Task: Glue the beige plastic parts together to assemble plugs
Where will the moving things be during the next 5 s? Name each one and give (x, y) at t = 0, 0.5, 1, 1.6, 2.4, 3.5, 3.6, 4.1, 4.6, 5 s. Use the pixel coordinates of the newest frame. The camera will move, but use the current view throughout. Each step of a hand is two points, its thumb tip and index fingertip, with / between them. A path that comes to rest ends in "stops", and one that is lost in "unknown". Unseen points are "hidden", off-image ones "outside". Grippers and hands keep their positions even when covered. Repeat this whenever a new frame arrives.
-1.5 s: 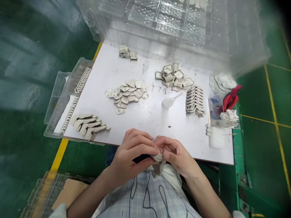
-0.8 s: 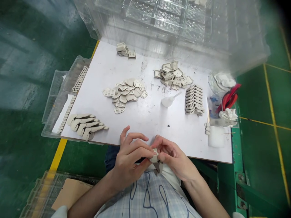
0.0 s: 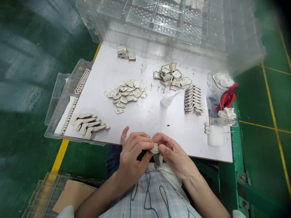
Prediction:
beige plastic plug assembly: (156, 152) (158, 154) (154, 148) (99, 145) (95, 138) (95, 135) stops
beige plastic plug body: (194, 111) (194, 111) (194, 111) (194, 111) (194, 111) (194, 111) (193, 110) (194, 113) (195, 118) (155, 143)
left hand: (150, 145)/(153, 151) (154, 147)/(155, 152) (148, 144)/(152, 147) (86, 152)/(72, 139) (102, 139)/(78, 131) (134, 132)/(140, 128) (134, 129)/(142, 127) (134, 132)/(141, 129) (132, 132)/(141, 130) (146, 129)/(166, 144)
right hand: (157, 145)/(152, 145) (160, 148)/(156, 147) (155, 159)/(155, 136) (110, 141)/(101, 143) (105, 134)/(100, 135) (201, 118)/(201, 117) (196, 115)/(195, 112) (194, 113)/(196, 111) (201, 118)/(200, 114) (162, 140)/(154, 141)

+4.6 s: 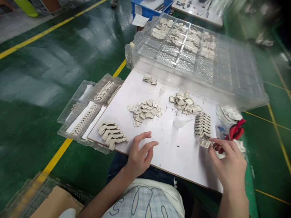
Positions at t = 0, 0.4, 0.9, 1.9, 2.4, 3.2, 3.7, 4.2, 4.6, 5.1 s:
beige plastic plug body: (206, 144) (168, 161) (157, 147) (161, 145) stops
white glue bottle: (179, 122) (179, 122) (179, 124) (196, 130) (192, 139) (190, 139) (191, 140) (191, 143) (189, 143) (192, 143)
left hand: (148, 145)/(157, 145) (164, 145)/(179, 163) (152, 138)/(162, 142) (158, 141)/(166, 142) (156, 138)/(165, 144) (158, 138)/(166, 142) stops
right hand: (212, 145)/(211, 141) (176, 159)/(171, 158) (176, 125)/(180, 121) (208, 123)/(191, 130) (194, 129)/(188, 142) (191, 129)/(186, 142) (190, 130)/(186, 143) (192, 133)/(187, 149) (189, 133)/(187, 148) (191, 133)/(189, 148)

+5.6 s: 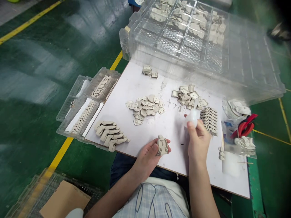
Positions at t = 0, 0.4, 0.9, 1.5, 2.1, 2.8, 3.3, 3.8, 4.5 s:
beige plastic plug body: (162, 146) (153, 162) (136, 167) (143, 162) (164, 171) (166, 160) (162, 151) stops
white glue bottle: (192, 119) (179, 120) stops
beige rounded cover plate: hidden hidden (143, 133) (148, 132) (171, 154) (174, 148) stops
beige slotted cover plate: hidden hidden (145, 124) (150, 125) stops
thin metal applicator needle: hidden hidden hidden hidden hidden (244, 153) (255, 150) (240, 153) (186, 149)
left hand: (157, 141)/(167, 143) (146, 161)/(160, 159) (124, 163)/(144, 171) (137, 161)/(150, 156) (159, 172)/(172, 166) (162, 158)/(171, 155) (156, 143)/(167, 145) (156, 145)/(168, 148) (156, 145)/(169, 148)
right hand: (194, 121)/(188, 123) (182, 127)/(188, 122) (148, 134)/(145, 133) (154, 136)/(146, 131) (169, 157)/(175, 157) (249, 152)/(248, 158) (260, 147)/(259, 153) outside/(272, 167) (212, 140)/(205, 149)

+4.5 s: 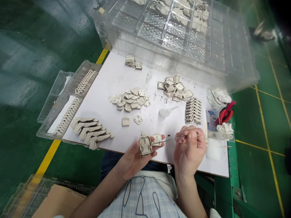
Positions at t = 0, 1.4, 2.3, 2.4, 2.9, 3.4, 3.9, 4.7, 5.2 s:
beige plastic plug body: (145, 145) (158, 168) (149, 147) (150, 147) (149, 150) (148, 151) (148, 151) (153, 151) (153, 150)
beige rounded cover plate: (157, 139) (169, 151) (174, 149) (171, 147) (159, 151) (154, 151) (154, 151) (152, 147) (153, 148)
thin metal applicator needle: (172, 140) (221, 140) stops
left hand: (139, 139)/(153, 141) (151, 166)/(168, 162) (149, 148)/(153, 136) (150, 149)/(153, 136) (151, 156)/(153, 141) (151, 157)/(154, 140) (152, 158)/(154, 142) (149, 150)/(154, 157) (152, 149)/(152, 158)
right hand: (192, 129)/(187, 138) (190, 145)/(183, 147) (181, 151)/(167, 144) (178, 151)/(165, 142) (157, 158)/(157, 144) (154, 158)/(155, 143) (152, 158)/(154, 143) (154, 154)/(152, 141) (155, 150)/(155, 152)

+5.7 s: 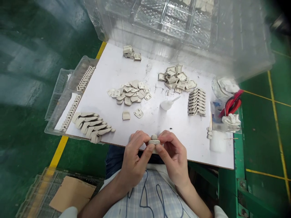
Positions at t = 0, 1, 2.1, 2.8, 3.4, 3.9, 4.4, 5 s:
left hand: (153, 142)/(154, 151) (154, 140)/(154, 148) (152, 145)/(154, 152) (153, 145)/(153, 151) (152, 147)/(155, 154) (153, 144)/(154, 153) (159, 142)/(155, 149) (158, 141)/(154, 149)
right hand: (157, 144)/(157, 146) (156, 144)/(155, 146) (156, 147)/(157, 149) (155, 145)/(157, 147) (157, 148)/(159, 152) (155, 145)/(156, 149) (169, 147)/(164, 146) (189, 145)/(186, 144)

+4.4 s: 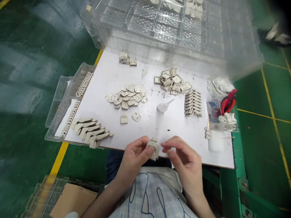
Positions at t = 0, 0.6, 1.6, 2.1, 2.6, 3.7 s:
beige plastic plug body: (153, 149) (154, 146) (150, 143) (150, 143) (150, 143) (147, 143)
beige rounded cover plate: (152, 149) (154, 145) (150, 142) (150, 143) (150, 143) (147, 143)
crumpled white tissue: (227, 119) (227, 119) (215, 154) (154, 138) (167, 137) (155, 138)
right hand: (166, 148)/(161, 148) (185, 146)/(182, 145) (214, 149)/(218, 149) (160, 144)/(152, 141) (170, 141)/(161, 138) (160, 144)/(146, 138)

